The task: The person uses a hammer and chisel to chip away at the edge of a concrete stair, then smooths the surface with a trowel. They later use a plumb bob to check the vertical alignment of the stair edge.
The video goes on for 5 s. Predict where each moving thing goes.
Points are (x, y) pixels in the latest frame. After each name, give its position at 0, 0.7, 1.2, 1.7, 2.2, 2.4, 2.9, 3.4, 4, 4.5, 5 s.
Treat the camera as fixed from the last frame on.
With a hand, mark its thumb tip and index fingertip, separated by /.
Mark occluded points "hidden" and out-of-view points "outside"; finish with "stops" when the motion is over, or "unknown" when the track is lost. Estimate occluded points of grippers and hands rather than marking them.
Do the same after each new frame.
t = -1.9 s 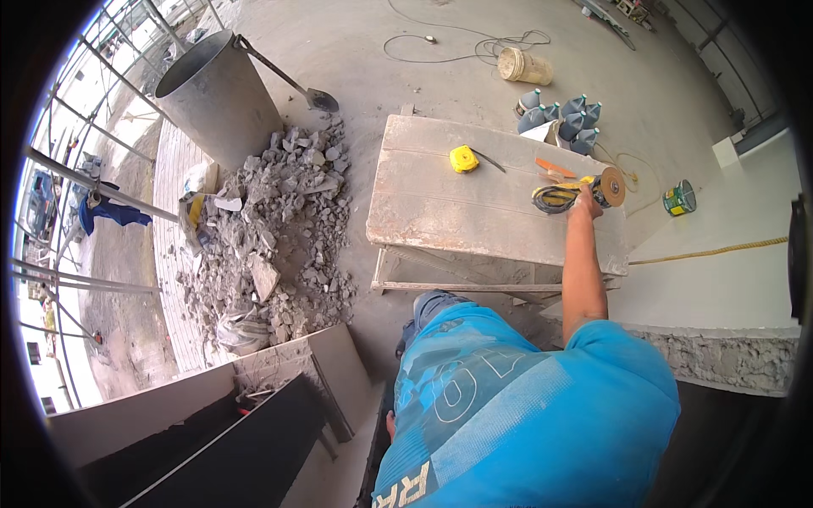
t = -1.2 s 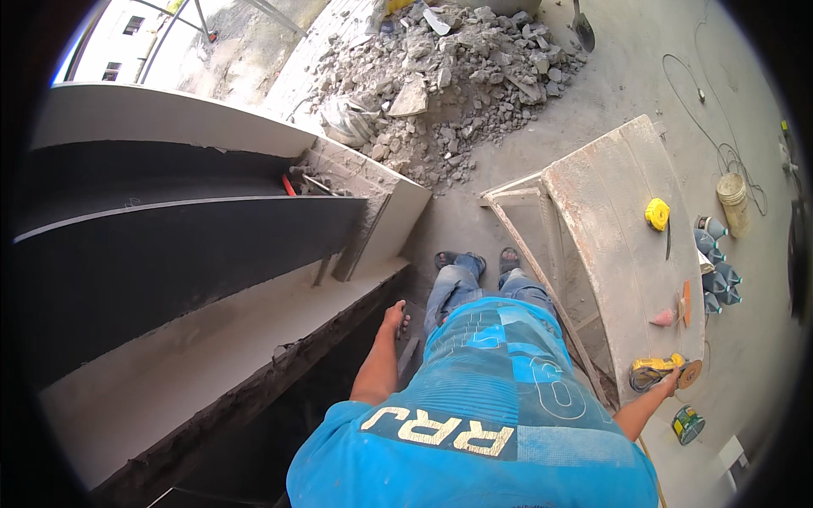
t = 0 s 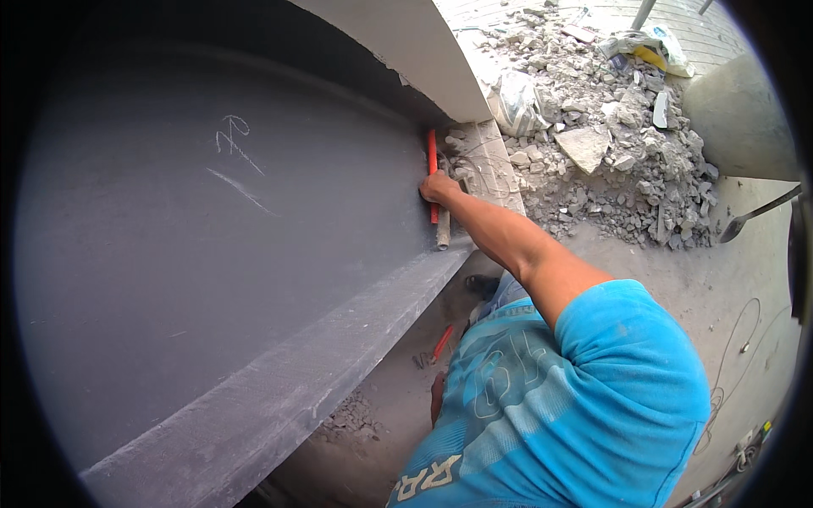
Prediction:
orange pipe chisel with nail tip: (433, 175) (444, 154) (563, 292) (515, 332) (505, 281) (498, 273) (482, 271) (453, 270) (455, 271) (457, 273) (463, 276)
claw hammer: (443, 201) (471, 198) (556, 303) (522, 345) (517, 289) (511, 284) (498, 280) (507, 284) (501, 284) (493, 280) (490, 271)
metal try square: (423, 361) (434, 377) (422, 382) (448, 354) (472, 306) (474, 292) stops
left hand: (431, 368)/(441, 374) (434, 370)/(441, 375) (422, 361)/(428, 361) (457, 350)/(457, 343) (481, 308)/(473, 298) (485, 303)/(478, 294) (485, 275)/(485, 274) (451, 279)/(447, 277) (454, 279)/(449, 275) (457, 283)/(453, 275) (465, 282)/(459, 271)
right hand: (431, 183)/(435, 183) (441, 173)/(441, 170) (545, 303)/(548, 300) (509, 343)/(512, 341) (506, 295)/(511, 290) (501, 288)/(506, 283) (488, 284)/(494, 276) (502, 281)/(502, 283) (495, 286)/(496, 288) (489, 283)/(490, 286) (486, 274)/(486, 278)

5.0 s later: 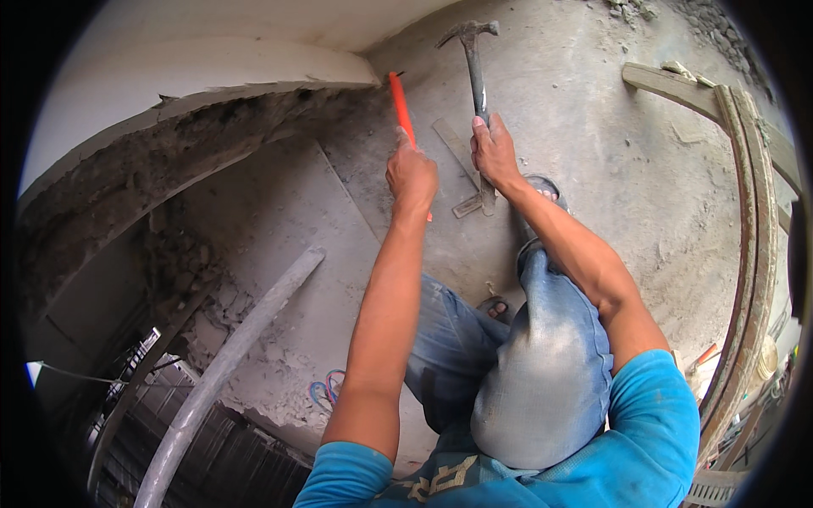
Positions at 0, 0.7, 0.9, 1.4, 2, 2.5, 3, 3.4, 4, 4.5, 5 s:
orange pipe chisel with nail tip: (409, 140) (415, 140) (418, 136) (420, 137) (421, 136) (413, 159) (412, 134) (451, 192) (350, 212) (345, 233) (345, 223)
claw hammer: (481, 118) (497, 121) (469, 126) (465, 117) (456, 128) (455, 139) (483, 133) (494, 126) (598, 100) stops
metal try square: (461, 165) (461, 165) (461, 165) (461, 165) (461, 165) (461, 165) (461, 165) (461, 165) (461, 165) (471, 166) (453, 136)
left hand: (419, 154)/(397, 130) (422, 152)/(398, 127) (424, 151)/(399, 126) (430, 148)/(399, 124) (432, 148)/(401, 127) (422, 169)/(395, 147) (421, 150)/(399, 129) (461, 198)/(439, 190) (351, 226)/(339, 222) (360, 232)/(347, 216) (421, 146)/(420, 144)
right hand: (473, 121)/(477, 133) (496, 120)/(491, 143) (467, 127)/(466, 149) (462, 120)/(462, 143) (452, 127)/(458, 151) (449, 139)/(458, 162) (476, 133)/(482, 156) (487, 124)/(491, 145) (587, 115)/(601, 111) (477, 177)/(479, 167) (469, 147)/(466, 136)

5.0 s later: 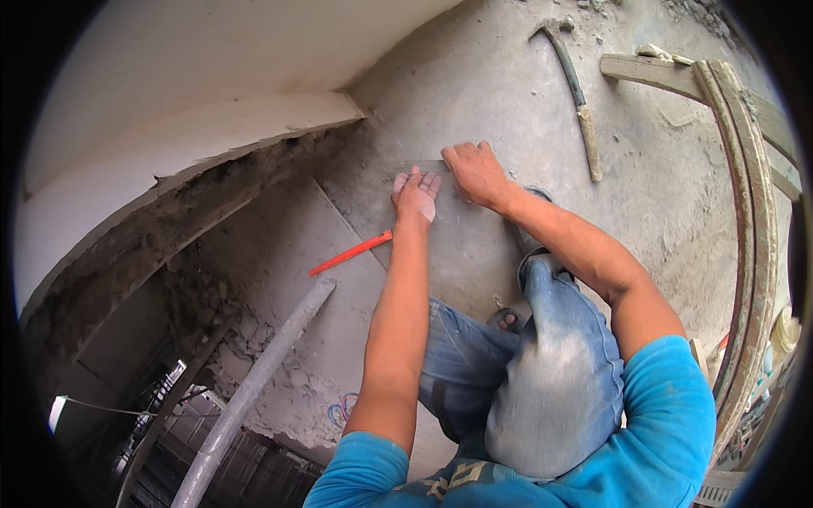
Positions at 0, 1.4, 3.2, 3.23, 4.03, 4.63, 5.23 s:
metal try square: (432, 166) (417, 111) (419, 95) (420, 96) (406, 98) stops
left hand: (413, 172)/(413, 170) (381, 165)/(380, 160) (417, 146)/(387, 130) (416, 148)/(386, 132) (425, 157)/(393, 145) (415, 147)/(377, 133) (415, 148)/(377, 133)
right hand: (458, 168)/(454, 158) (460, 101)/(467, 107) (468, 91)/(468, 90) (468, 91)/(467, 90) (447, 95)/(448, 100) (443, 98)/(454, 91) (458, 97)/(466, 88)

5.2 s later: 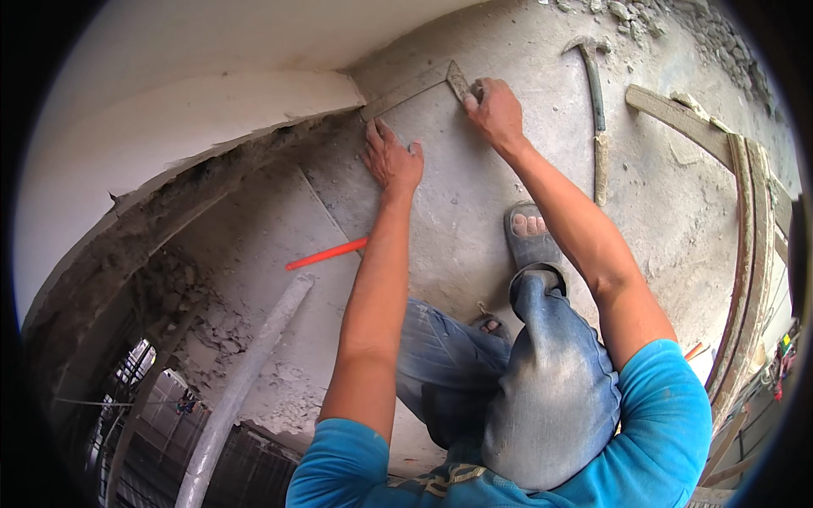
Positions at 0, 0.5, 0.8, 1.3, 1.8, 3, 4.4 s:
left hand: (415, 142)/(376, 120) (410, 143)/(372, 119) (412, 143)/(375, 121) (415, 141)/(373, 120) (416, 138)/(371, 118) (417, 143)/(378, 124) (491, 189)/(483, 190)
right hand: (474, 95)/(483, 86) (474, 114)/(485, 93) (471, 113)/(476, 93) (470, 112)/(476, 94) (469, 113)/(474, 93) (485, 124)/(497, 101) (559, 227)/(561, 215)

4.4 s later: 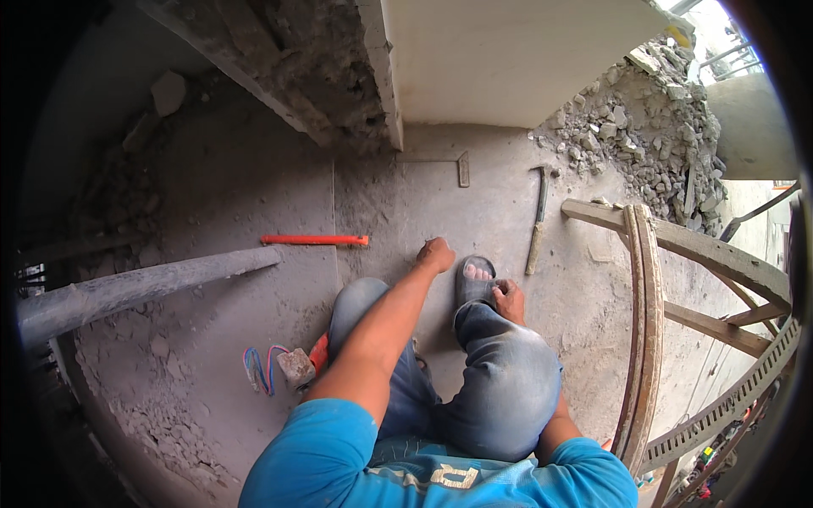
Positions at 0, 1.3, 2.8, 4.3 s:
left hand: (450, 251)/(442, 253) (392, 211)/(382, 209) (402, 373)/(383, 359) (240, 345)/(239, 331)
right hand: (495, 289)/(498, 283) (565, 214)/(563, 201) (479, 257)/(480, 254) (594, 399)/(590, 396)

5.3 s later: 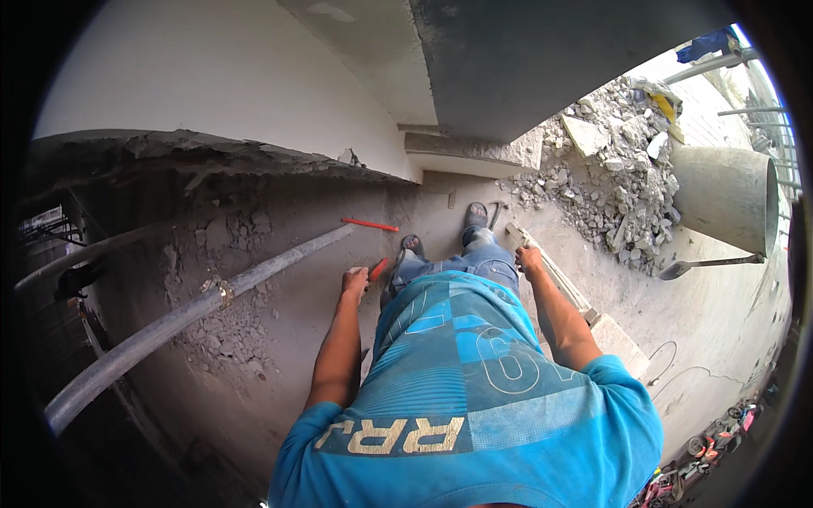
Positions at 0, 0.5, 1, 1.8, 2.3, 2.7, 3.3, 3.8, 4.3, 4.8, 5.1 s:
left hand: (367, 268)/(365, 268) (385, 277)/(383, 277) (394, 282)/(392, 282) (393, 286)/(391, 287) (363, 273)/(362, 272) (350, 259)/(349, 257) (374, 245)/(372, 241) (385, 276)/(381, 272) (377, 302)/(375, 302) (379, 280)/(377, 275) (384, 250)/(382, 248)
right hand: (516, 249)/(514, 253) (502, 227)/(502, 230) (518, 235)/(517, 237) (514, 233)/(513, 236) (511, 227)/(508, 224) (582, 327)/(590, 324) (524, 369)/(544, 376) (516, 368)/(544, 372) (520, 371)/(549, 373) (521, 371)/(546, 375) (513, 389)/(531, 397)

